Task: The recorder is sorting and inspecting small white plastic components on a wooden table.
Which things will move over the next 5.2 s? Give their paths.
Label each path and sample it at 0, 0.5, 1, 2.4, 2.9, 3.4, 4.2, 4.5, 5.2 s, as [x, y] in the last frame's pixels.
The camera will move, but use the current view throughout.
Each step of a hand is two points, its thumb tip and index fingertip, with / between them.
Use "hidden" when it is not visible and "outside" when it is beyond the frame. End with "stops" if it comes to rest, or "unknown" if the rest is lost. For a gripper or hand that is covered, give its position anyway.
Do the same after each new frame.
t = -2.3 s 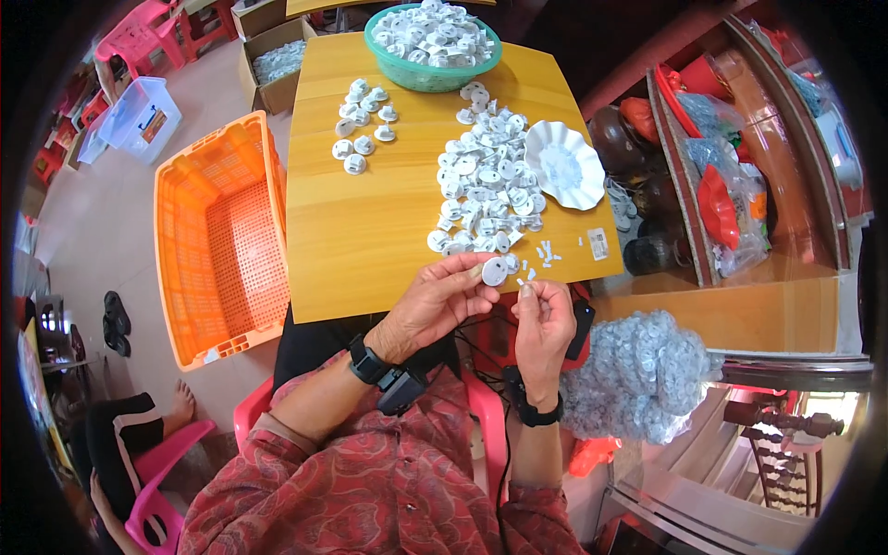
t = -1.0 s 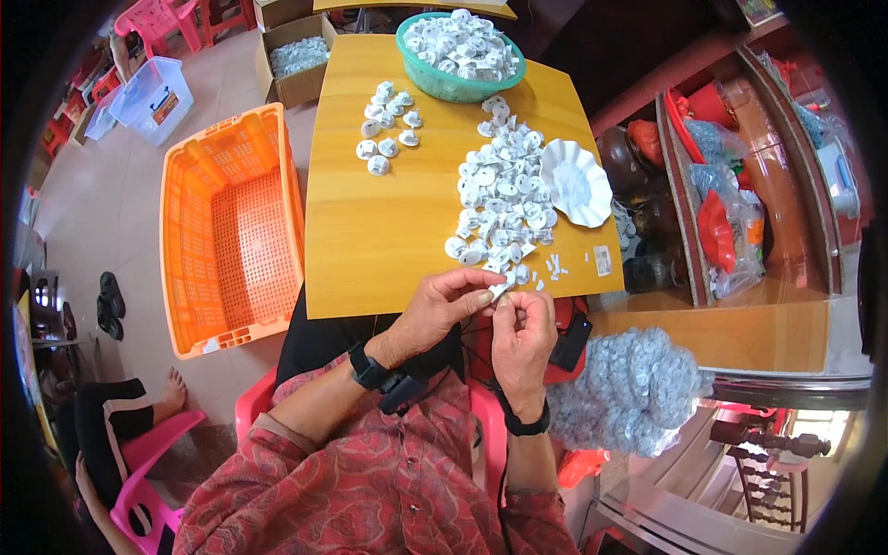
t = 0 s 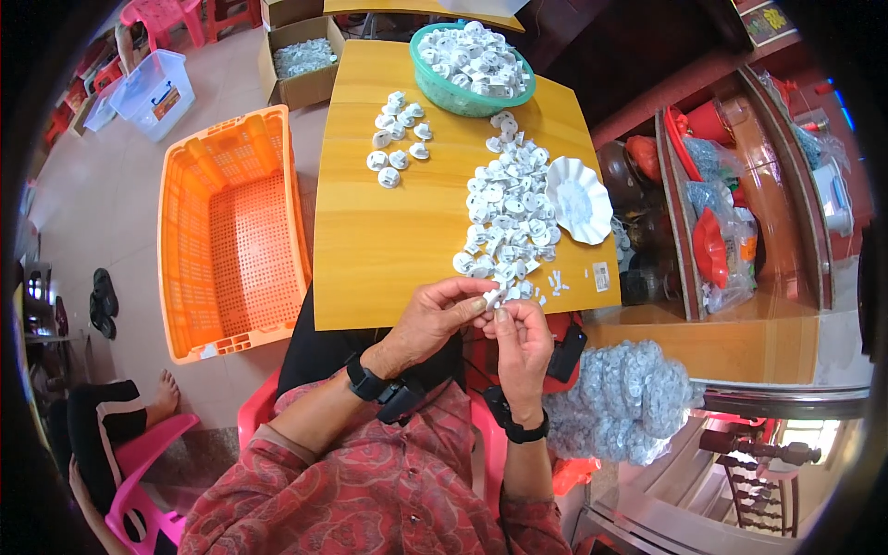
white round plastic disc: [493, 297] [400, 221] [369, 169] [375, 164] stops
white round plastic disc: [463, 262] [463, 262] [463, 262] [463, 262] [463, 262] [470, 268] [463, 286] [470, 291] [468, 299]
small white plastic pin: hidden [538, 296] [538, 296] [538, 296] hidden hidden [502, 322] [496, 318] [477, 309]
left hand: [478, 303]/[492, 288] [402, 226]/[403, 216] [369, 178]/[366, 160] [445, 301]/[452, 290] [445, 297]/[451, 289] [451, 279]/[463, 261] [453, 286]/[460, 271] [453, 284]/[469, 275] [448, 295]/[468, 286]
right hand: [499, 313]/[500, 314] [485, 320]/[489, 324] [484, 328]/[489, 329] [534, 309]/[536, 304] [535, 318]/[538, 297] [534, 323]/[536, 320] [508, 321]/[503, 316] [496, 319]/[490, 308] [481, 312]/[499, 283]

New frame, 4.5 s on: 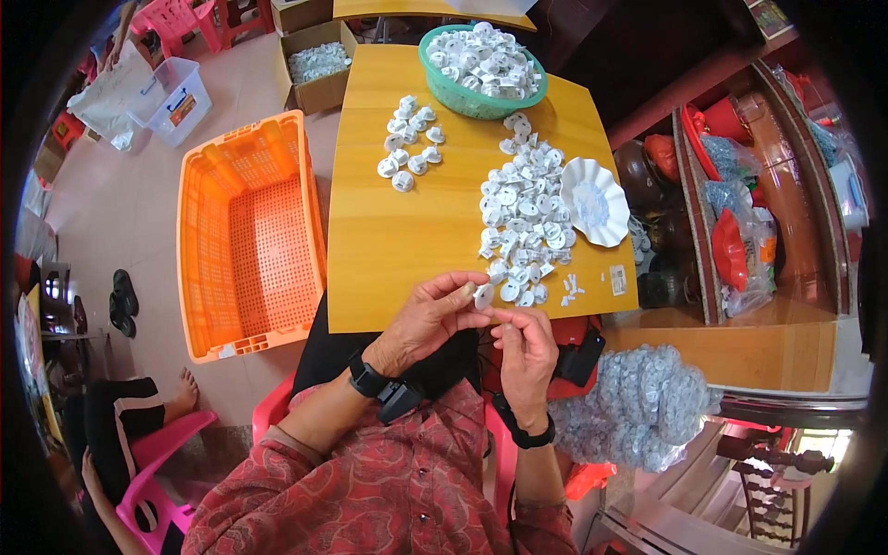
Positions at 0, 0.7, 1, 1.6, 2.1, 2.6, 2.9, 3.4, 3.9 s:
white round plastic disc: [483, 294] [480, 302] [480, 305] [482, 306] [476, 300] [477, 301] [456, 277] [377, 189] [384, 182]
small white plastic pin: [509, 321] [489, 312] hidden hidden hidden hidden hidden hidden hidden
left hand: [466, 287]/[483, 277] [461, 298]/[481, 289] [464, 303]/[482, 291] [475, 309]/[488, 297] [464, 297]/[479, 287] [468, 301]/[482, 292] [453, 277]/[460, 270] [383, 192]/[373, 179] [414, 240]/[408, 218]
right hand: [509, 322]/[503, 311] [494, 315]/[512, 286] [493, 316]/[507, 287] [493, 316]/[498, 300] [490, 316]/[504, 295] [486, 312]/[498, 296] [497, 318]/[506, 306] [506, 337]/[514, 327] [555, 324]/[559, 322]

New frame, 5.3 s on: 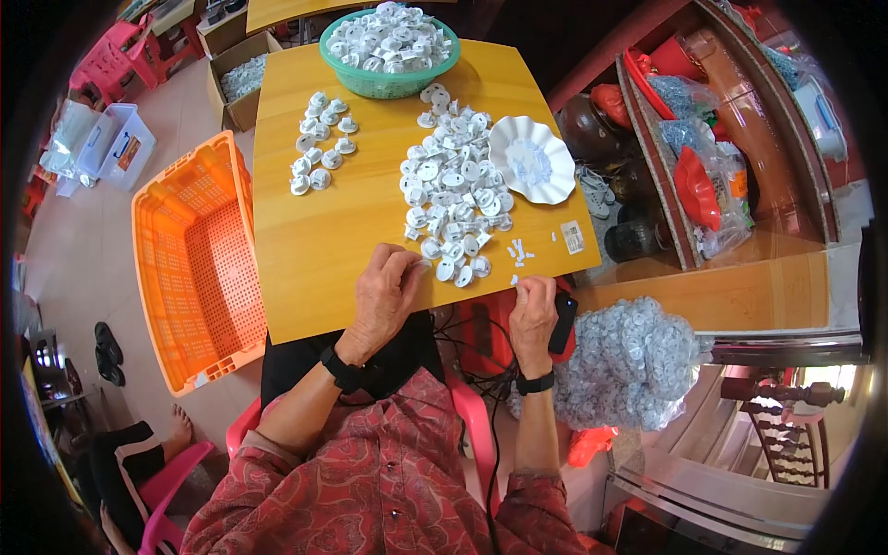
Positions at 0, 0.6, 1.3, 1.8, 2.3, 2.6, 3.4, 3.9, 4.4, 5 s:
white round plastic disc: [420, 265] [418, 277] [429, 295] [428, 299] [426, 300] [421, 305] [413, 298] [382, 266] [323, 185] [315, 181]
small white plastic pin: hidden [516, 282] [448, 298] hidden hidden hidden hidden hidden hidden hidden
left hand: [422, 267]/[416, 260] [415, 272]/[417, 267] [419, 306]/[432, 278] [421, 310]/[432, 283] [424, 316]/[429, 288] [421, 318]/[426, 291] [414, 312]/[419, 284] [387, 276]/[389, 253] [335, 196]/[329, 177] [323, 174]/[314, 150]
right hand: [521, 285]/[526, 281] [521, 286]/[522, 279] [449, 301]/[457, 297] [443, 301]/[453, 298] [440, 303]/[451, 300] [437, 306]/[446, 302] [431, 302]/[439, 301] [499, 297]/[505, 293] [519, 293]/[519, 280] [522, 287]/[523, 283]

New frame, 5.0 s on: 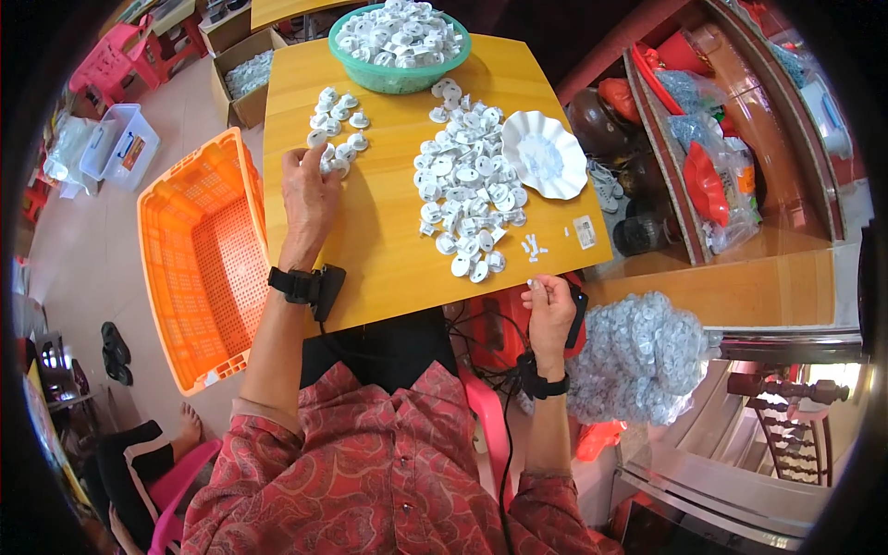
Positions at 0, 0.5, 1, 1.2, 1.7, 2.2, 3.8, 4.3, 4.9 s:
white round plastic disc: [445, 243] [445, 243] [445, 243] [445, 243] [445, 243] [445, 243] [445, 243] [439, 244] [451, 287]
small white plastic pin: [530, 283] [491, 300] [448, 299] [447, 295] [446, 297] [441, 305] [440, 308] [450, 301] [459, 295]
left hand: [334, 171]/[324, 147] [462, 294]/[465, 288] [445, 295]/[445, 300] [432, 288]/[428, 292] [431, 299]/[433, 287] [439, 306]/[444, 297] [434, 239]/[423, 220] [430, 249]/[434, 242] [442, 305]/[448, 266]
right hand: [534, 283]/[535, 278] [499, 299]/[497, 293] [455, 295]/[454, 289] [458, 291]/[456, 283] [458, 292]/[456, 282] [452, 298]/[448, 287] [447, 306]/[453, 305] [458, 301]/[462, 303] [471, 297]/[476, 292]

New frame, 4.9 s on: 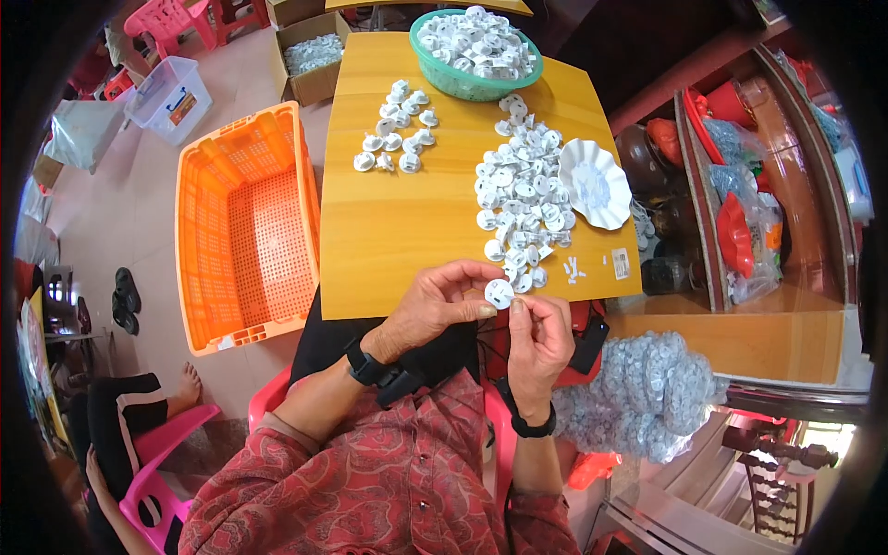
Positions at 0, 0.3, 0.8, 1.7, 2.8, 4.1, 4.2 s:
white round plastic disc: [498, 293] [499, 296] [499, 303] [496, 301] [492, 303] [387, 195] [387, 191]
right hand: [516, 305]/[522, 301] [513, 306]/[518, 302] [510, 305]/[518, 307] [503, 308]/[513, 310] [500, 308]/[509, 308] [489, 291]/[493, 286] [486, 292]/[490, 285]

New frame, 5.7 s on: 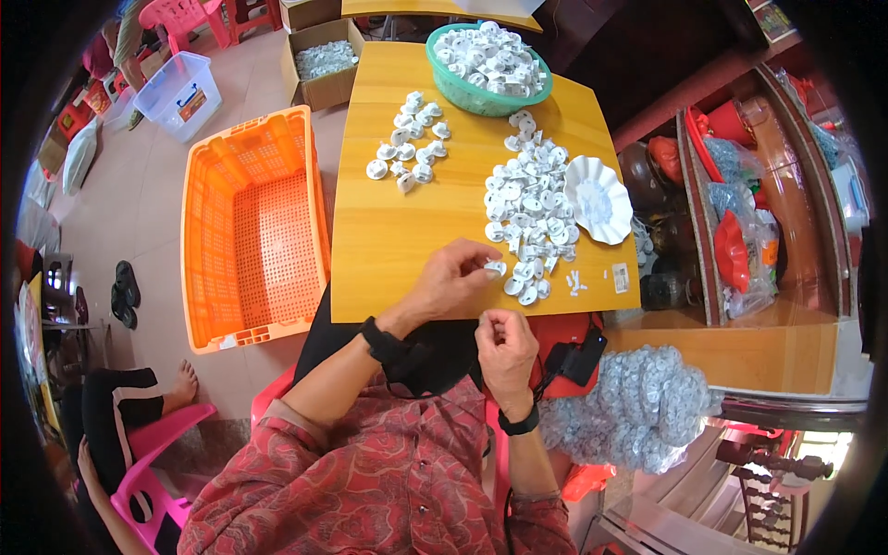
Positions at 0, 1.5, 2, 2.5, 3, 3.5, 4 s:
white round plastic disc: [495, 268] [480, 295] [478, 293] [475, 296] [461, 292] [385, 195] [385, 185]
left hand: [488, 273]/[496, 256] [463, 293]/[480, 281] [463, 291]/[478, 279] [465, 296]/[479, 284] [452, 289]/[465, 280] [387, 198]/[382, 185] [465, 271]/[471, 247]
right hand: [485, 320]/[491, 318] [490, 304]/[494, 307] [488, 304]/[494, 301] [486, 304]/[491, 306] [471, 300]/[474, 303] [498, 256]/[498, 229] [494, 270]/[495, 251]

